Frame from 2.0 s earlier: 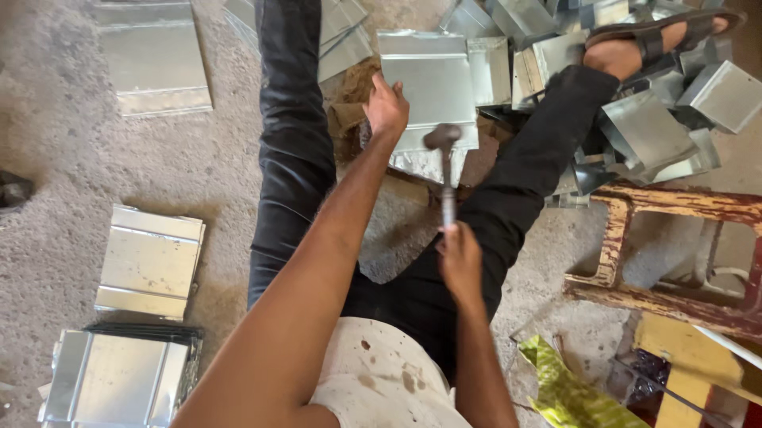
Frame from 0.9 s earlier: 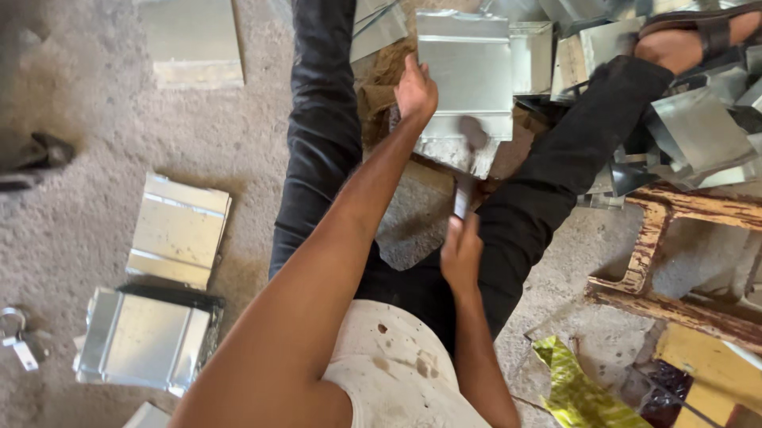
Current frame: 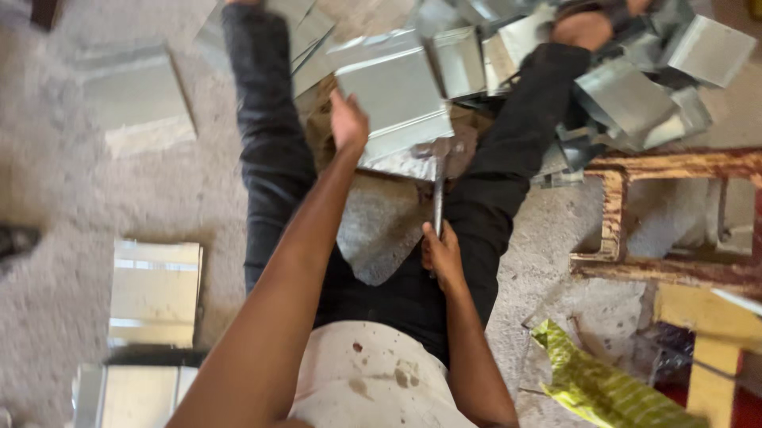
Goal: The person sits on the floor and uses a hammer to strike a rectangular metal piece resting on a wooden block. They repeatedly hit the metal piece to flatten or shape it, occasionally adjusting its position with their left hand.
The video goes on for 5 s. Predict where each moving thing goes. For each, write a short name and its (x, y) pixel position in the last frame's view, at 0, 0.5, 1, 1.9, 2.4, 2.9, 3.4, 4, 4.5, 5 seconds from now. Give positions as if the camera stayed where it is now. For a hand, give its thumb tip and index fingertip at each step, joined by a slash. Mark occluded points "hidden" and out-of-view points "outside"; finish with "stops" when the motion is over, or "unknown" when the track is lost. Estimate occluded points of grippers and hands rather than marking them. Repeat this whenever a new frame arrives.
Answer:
steel hammer: (439, 190) (416, 197) stops
ridged rectangular metal sheet: (392, 95) (377, 109) (375, 115) (374, 109) (375, 111) (375, 112) (374, 113) (369, 112) (374, 103) (377, 106)
open rectangular sheet-metal box: (623, 97) (623, 97) (611, 116) (604, 122) (604, 122) (604, 122) (604, 122) (604, 122) (580, 120) (582, 120)
flat gray metal strip: hidden hidden hidden (444, 234) (444, 234) (444, 234) (444, 234) hidden hidden (442, 211)
left hand: (350, 98)/(338, 91) (345, 117)/(329, 111) (341, 119)/(324, 114) (339, 116)/(321, 108) (339, 117)/(327, 112) (341, 115)/(326, 108) (339, 116)/(321, 109) (331, 119)/(314, 111) (335, 112)/(318, 105) (340, 111)/(320, 98)
right hand: (425, 224)/(427, 231) (439, 217)/(440, 216) (608, 158)/(610, 152) (482, 244)/(485, 246) (468, 248)/(473, 248) (464, 248)/(470, 247) (469, 241)/(477, 238) (510, 221)/(526, 217) (558, 161)/(563, 157) (445, 248)/(450, 228)

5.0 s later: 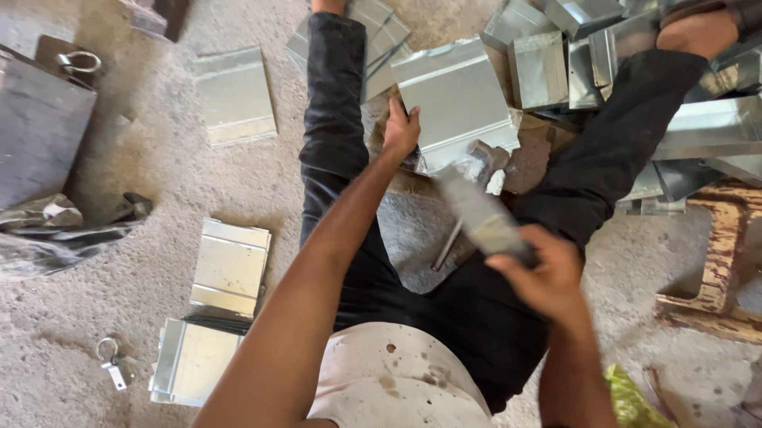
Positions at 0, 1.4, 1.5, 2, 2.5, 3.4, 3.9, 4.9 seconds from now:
steel hammer: (464, 214) (464, 214) (464, 214) (464, 214) (486, 206) (537, 206) (510, 192) (492, 207)
ridged rectangular metal sheet: (455, 105) (470, 106) (471, 103) (463, 103) (458, 106) (449, 133) (456, 125) (434, 118)
left hand: (416, 108)/(399, 95) (430, 110)/(414, 93) (431, 107)/(413, 89) (425, 108)/(403, 88) (428, 112)/(403, 93) (490, 148)/(496, 94) (411, 128)/(375, 92) (407, 120)/(377, 101)
right hand: (492, 257)/(501, 238) (360, 188)/(362, 187) (364, 193)/(366, 192) (405, 211)/(406, 210) (474, 211)/(479, 200) (525, 208)/(524, 197) (507, 194)/(500, 191) (484, 213)/(481, 219)

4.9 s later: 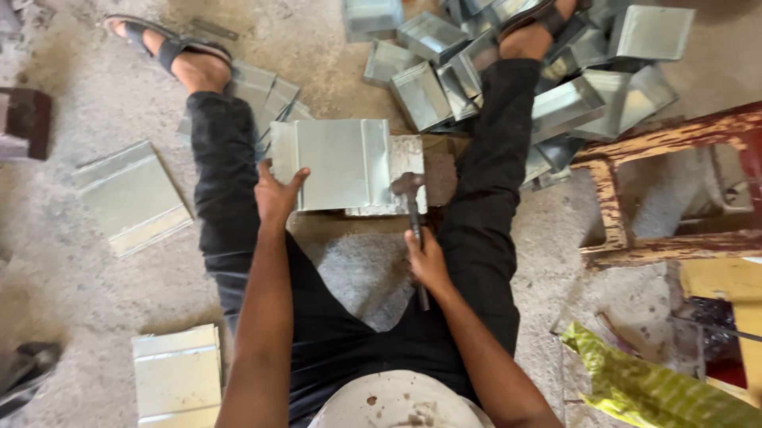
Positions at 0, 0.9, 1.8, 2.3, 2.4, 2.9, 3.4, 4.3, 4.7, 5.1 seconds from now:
steel hammer: (414, 226) (406, 220) (399, 206) (399, 206) (399, 206) (399, 206) (399, 206) (429, 214) (413, 212) (389, 216)
ridged rectangular metal sheet: (331, 164) (338, 167) (341, 152) (341, 152) (341, 152) (341, 152) (341, 152) (345, 157) (338, 131) (313, 132)
wooden block with metal top: (392, 177) (392, 177) (397, 179) (402, 177) (404, 172) (405, 168) (388, 173) stops
left hand: (307, 171)/(271, 162) (312, 180)/(285, 170) (288, 177)/(309, 178) (312, 173)/(326, 167) (315, 175)/(331, 170) (317, 181)/(327, 174) (297, 184)/(307, 175) (323, 189)/(302, 186) (296, 141)/(291, 131) (294, 145)/(265, 143)
right hand: (409, 233)/(409, 238) (395, 225)/(402, 239) (458, 139)/(461, 145) (447, 137)/(454, 149) (449, 136)/(456, 146) (442, 131)/(447, 145) (438, 129)/(443, 135) (421, 227)/(422, 232) (414, 237)/(418, 226) (391, 239)/(398, 228)

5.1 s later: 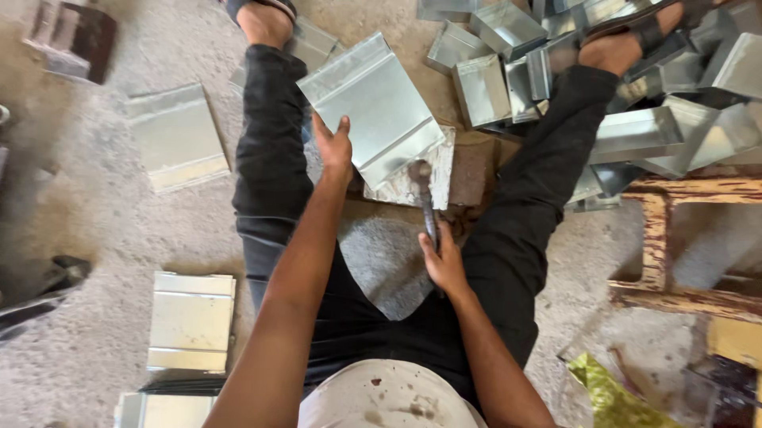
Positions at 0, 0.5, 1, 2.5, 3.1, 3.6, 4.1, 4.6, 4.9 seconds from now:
steel hammer: (427, 212) (440, 210) (493, 228) (469, 190) (460, 188) (622, 245) (739, 251) (554, 176) (486, 203)
ridged rectangular metal sheet: (371, 111) (392, 98) (404, 111) (402, 108) (399, 104) (400, 115) (402, 113) (396, 118) (397, 118)
left hand: (348, 119)/(319, 111) (378, 98)/(343, 100) (387, 106)/(352, 99) (383, 98)/(353, 98) (380, 99)/(345, 98) (379, 104)/(345, 102) (378, 105)/(350, 104) (375, 106)/(349, 108) (374, 108)/(345, 110)
right hand: (424, 235)/(432, 226) (435, 247)/(436, 249) (474, 250)/(465, 246) (473, 220)/(465, 231) (471, 213)/(467, 220) (530, 241)/(524, 225) (611, 275)/(588, 246) (530, 230)/(516, 233) (489, 225)/(480, 234)

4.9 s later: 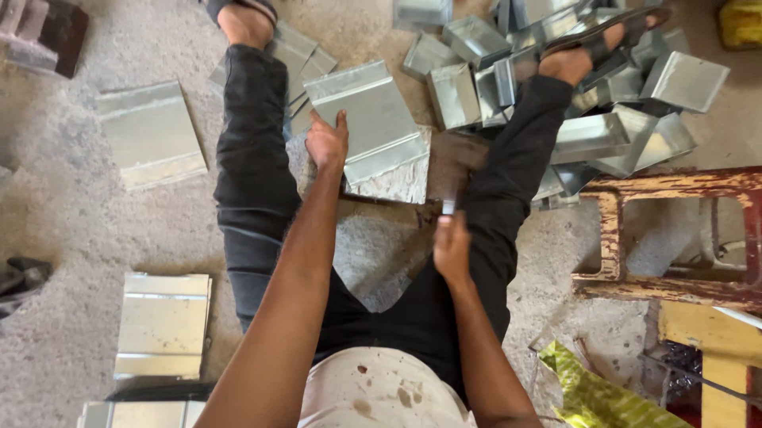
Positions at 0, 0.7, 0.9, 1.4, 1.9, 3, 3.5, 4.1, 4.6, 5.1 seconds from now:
steel hammer: (450, 196) (469, 192) (444, 189) (442, 192) (617, 184) (442, 175) (407, 193) (447, 192) (608, 298) (527, 159)
ridged rectangular metal sheet: (366, 121) (364, 127) (364, 128) (364, 125) (375, 114) (380, 107) stops
left hand: (343, 112)/(315, 114) (343, 115)/(314, 116) (341, 116)/(309, 117) (351, 128)/(307, 115) (357, 122)/(334, 116) (359, 112)/(336, 106) (360, 115)/(337, 108) (360, 118)/(338, 111) (359, 119)/(335, 110) (359, 119)/(342, 113)
right hand: (453, 216)/(446, 226) (459, 218)/(452, 224) (444, 207)/(447, 212) (441, 212)/(443, 220) (530, 225)/(516, 225) (445, 208)/(439, 211) (418, 218)/(415, 222) (434, 228)/(430, 226) (540, 287)/(533, 245) (496, 225)/(475, 216)

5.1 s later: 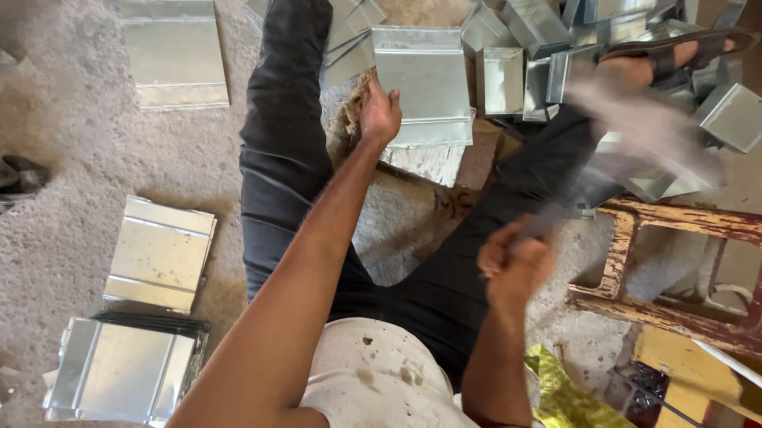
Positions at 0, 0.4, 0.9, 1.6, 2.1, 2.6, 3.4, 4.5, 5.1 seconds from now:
steel hammer: (583, 184) (428, 186) (507, 231) (436, 193) (480, 205) (441, 192) (425, 188) (464, 217) (467, 216)
ridged rectangular metal sheet: (423, 87) (420, 89) (421, 88) (425, 87) (427, 92) (430, 95) (416, 89) (383, 42) (410, 136)
left hand: (395, 95)/(378, 84) (393, 94)/(379, 86) (391, 96)/(377, 85) (395, 96)/(382, 81) (396, 98)/(383, 81) (397, 100)/(379, 77) (385, 94)/(373, 80) (366, 109)/(356, 79) (381, 162)/(391, 138)
right hand: (535, 246)/(510, 229) (434, 217)/(431, 218) (466, 250)/(451, 239) (430, 229)/(435, 222) (457, 234)/(448, 228) (443, 219)/(440, 224) (429, 228)/(420, 234) (465, 230)/(443, 234) (466, 230)/(445, 238)

